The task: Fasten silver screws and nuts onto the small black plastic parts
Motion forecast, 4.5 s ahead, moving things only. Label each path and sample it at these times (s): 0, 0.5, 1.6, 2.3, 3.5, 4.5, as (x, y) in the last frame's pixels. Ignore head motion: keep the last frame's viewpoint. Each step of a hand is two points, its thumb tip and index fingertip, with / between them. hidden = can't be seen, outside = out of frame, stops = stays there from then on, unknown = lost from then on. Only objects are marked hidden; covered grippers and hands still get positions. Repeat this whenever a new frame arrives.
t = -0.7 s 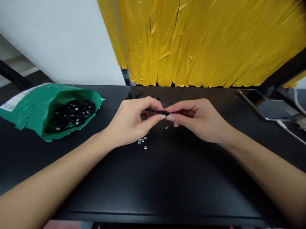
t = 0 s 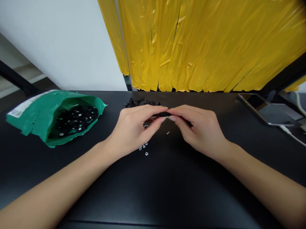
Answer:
small black plastic part: (164, 114) (165, 117) (163, 115) (159, 112) (171, 132) (171, 129)
left hand: (164, 120)/(168, 112) (166, 121)/(166, 117) (159, 118)/(167, 113) (159, 115)/(165, 113) (165, 130)/(169, 135) (169, 130)/(171, 135)
right hand: (172, 118)/(161, 116) (170, 118)/(166, 120) (173, 123)/(162, 126) (174, 108)/(172, 102) (169, 133)/(173, 128) (167, 128)/(172, 128)

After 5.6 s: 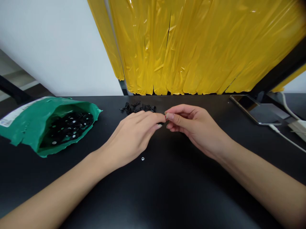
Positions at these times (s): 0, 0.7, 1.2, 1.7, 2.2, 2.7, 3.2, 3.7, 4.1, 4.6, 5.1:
small black plastic part: (162, 123) (162, 129) (163, 130) (163, 125) (165, 128) (162, 126) (162, 127) (161, 126) (159, 126) (160, 127) (160, 120)
left hand: (158, 126)/(164, 123) (155, 129)/(167, 132) (157, 129)/(168, 135) (159, 128)/(159, 123) (159, 131)/(160, 126) (159, 130)/(158, 126) (159, 130)/(159, 127) (159, 130)/(157, 128) (159, 131)/(157, 128) (158, 131)/(157, 128) (156, 126)/(156, 121)
right hand: (164, 118)/(165, 115) (164, 123)/(167, 128) (164, 131)/(167, 129) (166, 125)/(165, 120) (165, 123)/(164, 120) (164, 122)/(161, 121) (161, 122)/(164, 126) (163, 119)/(160, 122) (160, 120)/(159, 124) (161, 121)/(160, 126) (165, 118)/(158, 116)

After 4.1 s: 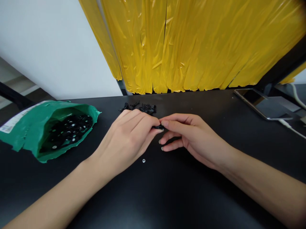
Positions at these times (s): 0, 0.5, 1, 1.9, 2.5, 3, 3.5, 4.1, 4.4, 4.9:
small black plastic part: (159, 127) (160, 127) (160, 121) (163, 122) (158, 128) (158, 129) (157, 131) (155, 127) (158, 125) (160, 121)
small silver screw: (163, 122) (163, 120) (163, 118) (162, 122) (161, 126) (162, 126) (161, 128) (159, 122) (163, 121) hidden
left hand: (159, 132)/(157, 129) (159, 132)/(157, 129) (155, 127)/(156, 122) (157, 113)/(160, 120) (159, 120)/(158, 125) (157, 121)/(158, 129) (153, 122)/(156, 134) (147, 120)/(156, 128) (153, 120)/(157, 127) (148, 115)/(157, 120)
right hand: (160, 121)/(159, 125) (161, 122)/(160, 127) (165, 119)/(157, 116) (164, 119)/(157, 114) (158, 131)/(152, 120) (161, 130)/(154, 121) (160, 129)/(158, 124) (158, 122)/(153, 121) (161, 120)/(157, 121) (163, 119)/(159, 116)

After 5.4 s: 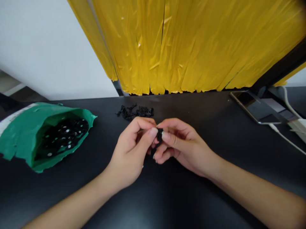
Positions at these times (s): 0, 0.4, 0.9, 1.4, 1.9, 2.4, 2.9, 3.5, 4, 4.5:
small black plastic part: (160, 135) (160, 141) (160, 144) (159, 143) (165, 135) (163, 139) (160, 140) stops
left hand: (157, 129)/(154, 138) (157, 132)/(161, 138) (161, 139)/(155, 144) (155, 132)/(160, 140) (164, 132)/(162, 136) (165, 135)/(159, 137) (160, 132)/(157, 132) (162, 128)/(157, 138) (158, 128)/(158, 137) (158, 131)/(159, 135)
right hand: (163, 136)/(160, 131) (163, 141)/(162, 136) (162, 143)/(161, 137) (161, 140)/(159, 136) (167, 135)/(165, 128) (165, 138)/(164, 132) (163, 139)/(162, 133) stops

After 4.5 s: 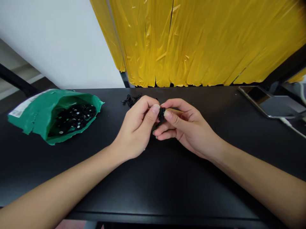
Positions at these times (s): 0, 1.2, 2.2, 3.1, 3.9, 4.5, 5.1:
left hand: (160, 107)/(161, 113) (164, 106)/(161, 110) (159, 105)/(161, 115) (161, 108)/(161, 113) (168, 112)/(162, 113) (168, 111)/(161, 112) (167, 113)/(162, 114)
right hand: (164, 112)/(163, 108) (166, 111)/(164, 107) (161, 113)/(159, 109) (165, 113)/(163, 108) (166, 113)/(166, 108) (167, 111)/(168, 105) (167, 112)/(174, 109)

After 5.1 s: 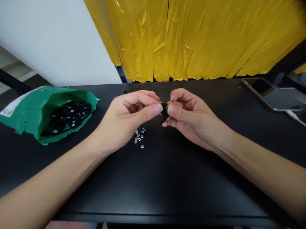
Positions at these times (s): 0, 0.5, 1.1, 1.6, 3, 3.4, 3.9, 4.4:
left hand: (166, 108)/(160, 110) (168, 114)/(162, 111) (166, 110)/(161, 120) (166, 108)/(165, 113) (171, 114)/(167, 108) (166, 105)/(166, 120) (169, 110)/(168, 112) (168, 112)/(169, 120)
right hand: (166, 107)/(174, 103) (165, 113)/(158, 103) (167, 112)/(163, 107) (168, 110)/(165, 104) (170, 112)/(167, 106) (170, 111)/(167, 105) (170, 112)/(167, 106) (169, 113)/(166, 108)

